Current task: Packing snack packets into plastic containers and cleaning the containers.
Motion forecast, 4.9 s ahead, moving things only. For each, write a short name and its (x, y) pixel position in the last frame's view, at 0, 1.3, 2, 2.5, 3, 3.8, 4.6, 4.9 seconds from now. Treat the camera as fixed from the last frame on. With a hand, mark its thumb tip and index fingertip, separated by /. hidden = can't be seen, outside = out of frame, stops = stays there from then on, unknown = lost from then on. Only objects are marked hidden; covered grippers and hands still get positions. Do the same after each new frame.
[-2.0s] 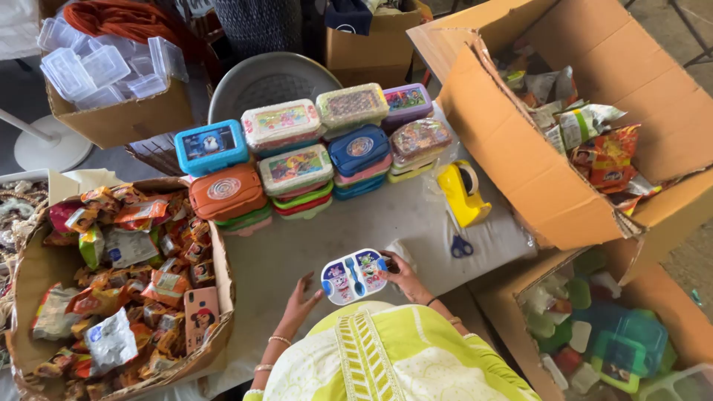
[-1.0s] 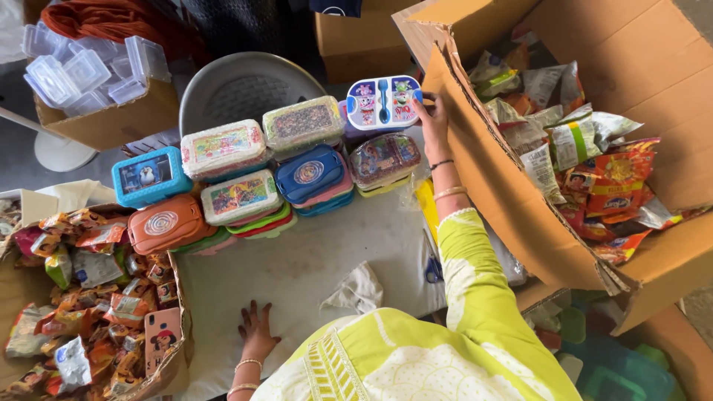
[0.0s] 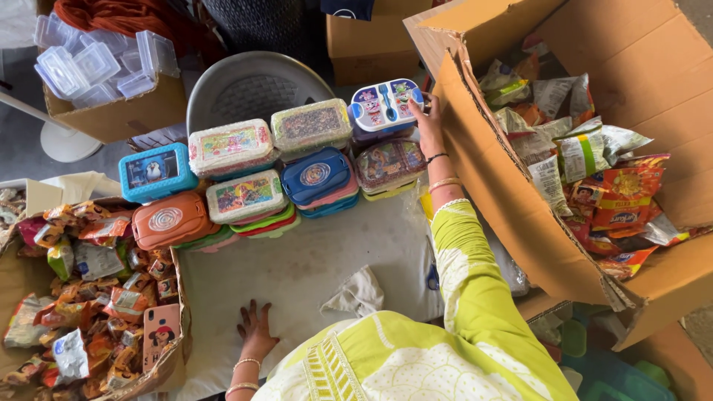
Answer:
white and blue cartoon lunch box: (387, 105) (358, 126) stops
white cleaning cloth: (356, 293) (356, 293) (308, 295) (312, 285) (307, 292) stops
left hand: (279, 341)/(269, 303) (281, 333)/(270, 299) (267, 347)/(260, 319) (245, 377)/(237, 346) (241, 361)/(239, 341) (235, 370)/(230, 339) (232, 370)/(228, 339) (234, 373)/(228, 344)
right hand: (409, 101)/(418, 93) (396, 221)/(404, 215) (327, 292)/(322, 278) (331, 311)/(324, 287) (340, 323)/(339, 303) (423, 362)/(424, 355) (489, 364)/(511, 371) (495, 366)/(510, 371)

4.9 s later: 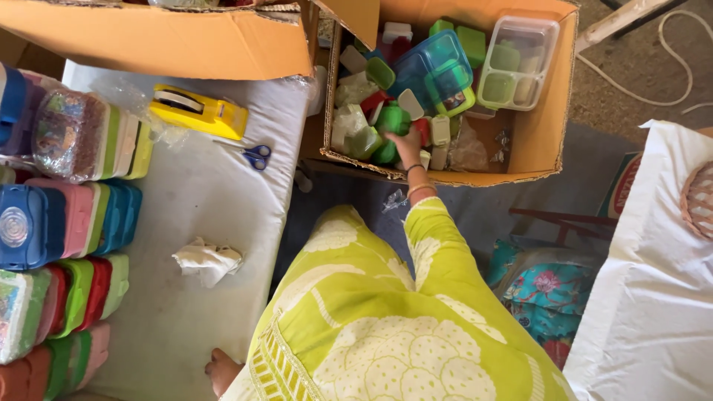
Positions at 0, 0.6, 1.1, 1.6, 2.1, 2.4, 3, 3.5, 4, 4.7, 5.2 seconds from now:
white cleaning cloth: (207, 260) (207, 260) (207, 260) (204, 253) (141, 352) (155, 323) (178, 257) (134, 333) (136, 276) (180, 270) (221, 275)
green lunch box base: (389, 131) (351, 157) (194, 313) (177, 340) (207, 312) (210, 308) (194, 304) (150, 310) (173, 312) (180, 305) (179, 310)
green lunch box lid: (392, 127) (339, 166) (152, 365) outside (165, 366) (166, 361) (145, 356) (97, 358) (109, 375) (119, 361) (118, 367)
left hand: (247, 362)/(217, 356) (237, 326)/(220, 324) (181, 355)/(180, 321) (178, 366)/(169, 343) (199, 328)/(183, 314) (204, 324)/(195, 303) (195, 330)/(190, 309) (161, 336)/(152, 320) (161, 347)/(153, 321) (161, 346)/(150, 331) (179, 352)/(123, 344)
right hand: (386, 133)/(399, 125) (366, 153)/(359, 141) (203, 296)/(191, 276) (203, 249)/(205, 234) (176, 336)/(150, 336) (170, 314)/(159, 303) (181, 252)/(182, 245) (192, 329)/(162, 344) (147, 275)/(142, 263) (165, 268)/(171, 266) (179, 252)/(186, 254)

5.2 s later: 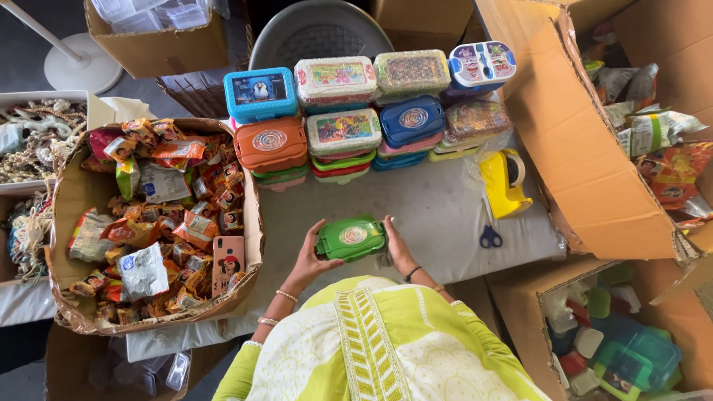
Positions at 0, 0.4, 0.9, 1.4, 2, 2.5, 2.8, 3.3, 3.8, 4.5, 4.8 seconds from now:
white cleaning cloth: (385, 256) (376, 228) (362, 245) (402, 237) (329, 228) (340, 228) (347, 237) (358, 229) (393, 211) (408, 220) (416, 220)
green lunch box base: (351, 242) (350, 257) (344, 261) (335, 246) (348, 246) (335, 251) (337, 254) (341, 250) (332, 247) (327, 233) (327, 233)
green lunch box lid: (353, 235) (353, 250) (349, 254) (383, 211) stops
left hand: (345, 264)/(325, 219) (339, 264)/(330, 233) (342, 275)/(334, 236) (325, 268)/(307, 221) (340, 268)/(325, 221) (334, 272)/(320, 224) (336, 271)/(325, 231) (336, 270)/(327, 244) (327, 272)/(314, 247) (315, 263)/(301, 240) (282, 267)/(277, 256)
right hand: (389, 218)/(377, 221) (369, 257)/(367, 230) (363, 276)/(350, 246) (402, 213)/(394, 215) (330, 265)/(325, 239) (343, 279)/(338, 250) (345, 283)/(349, 270) (368, 235)/(372, 234) (396, 233)/(386, 226) (418, 234)/(417, 225) (419, 236)/(423, 226)

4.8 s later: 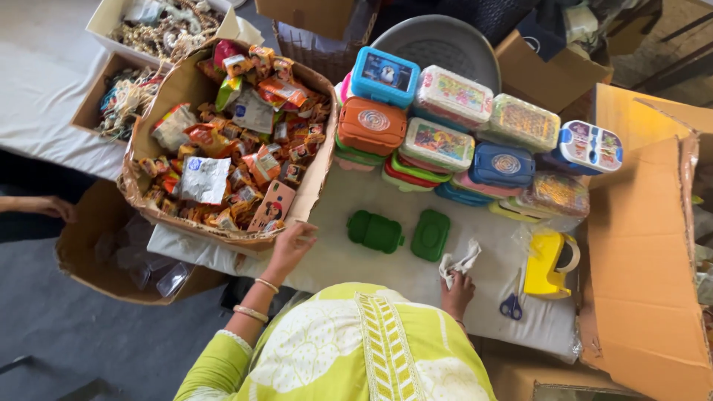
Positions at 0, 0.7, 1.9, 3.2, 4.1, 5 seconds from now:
orange Kurkure snack packet: (252, 111) (252, 111) (252, 111) (242, 120) (270, 137) (390, 249)
left hand: (316, 242)/(316, 230) (256, 225)/(253, 217) (256, 199)/(249, 189) (263, 156)/(258, 143) (248, 157)/(242, 136) (357, 234)/(360, 229)
right hand: (442, 278)/(452, 271) (441, 274)/(453, 269) (438, 276)/(451, 272) (434, 291)/(446, 286) (430, 290)/(443, 283) (395, 269)/(400, 240)

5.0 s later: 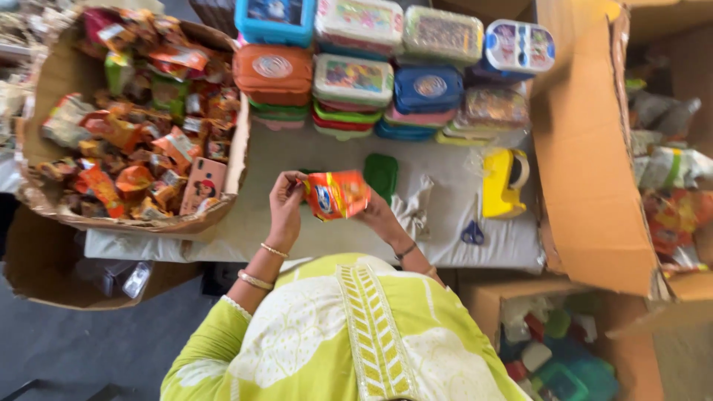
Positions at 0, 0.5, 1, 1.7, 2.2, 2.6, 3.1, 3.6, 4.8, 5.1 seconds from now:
orange Kurkure snack packet: (336, 194) (360, 192) (364, 191) (351, 204) (367, 218) (359, 233) (350, 236) (330, 197) (321, 181) (321, 182)
left hand: (304, 186)/(305, 181) (322, 190)/(318, 181) (353, 206)/(356, 194) (346, 200)/(349, 195) (330, 209)/(322, 197) (352, 238)/(358, 214) (341, 248)/(342, 227) (320, 204)/(311, 192) (307, 198)/(317, 179) (308, 194)/(316, 180)
right hand: (350, 213)/(351, 182) (379, 189)/(376, 181) (378, 193)/(383, 194) (363, 206)/(371, 208) (385, 217)/(393, 203) (375, 219)/(378, 205) (358, 240)/(355, 226) (339, 208)/(341, 192) (336, 191)/(331, 184) (335, 191)/(327, 181)

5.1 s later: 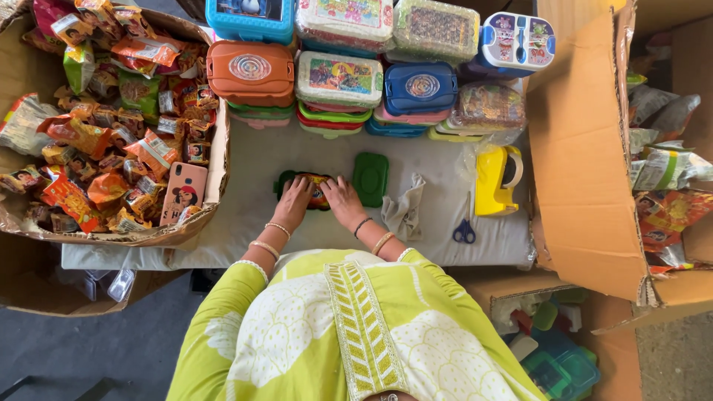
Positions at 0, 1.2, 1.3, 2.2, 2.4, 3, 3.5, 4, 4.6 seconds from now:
white cleaning cloth: (404, 208) (404, 208) (404, 208) (404, 208) (408, 204) (416, 205) (413, 198) stops
orange and white snack packet: (153, 153) (153, 153) (153, 153) (153, 153) (153, 153) (153, 153) (153, 153) (153, 153) (168, 138)
left hand: (304, 198)/(313, 183) (313, 214)/(308, 194) (314, 211)/(308, 192) (302, 208)/(306, 192) (292, 224)/(295, 213) (269, 250)/(273, 242) (227, 187)/(227, 182) (205, 143)/(199, 118) (189, 138)/(171, 134)
right hand: (332, 195)/(323, 185) (331, 213)/(332, 204) (330, 213)/(332, 204) (374, 217)/(371, 200) (401, 219)/(408, 205) (407, 220)/(412, 207) stops

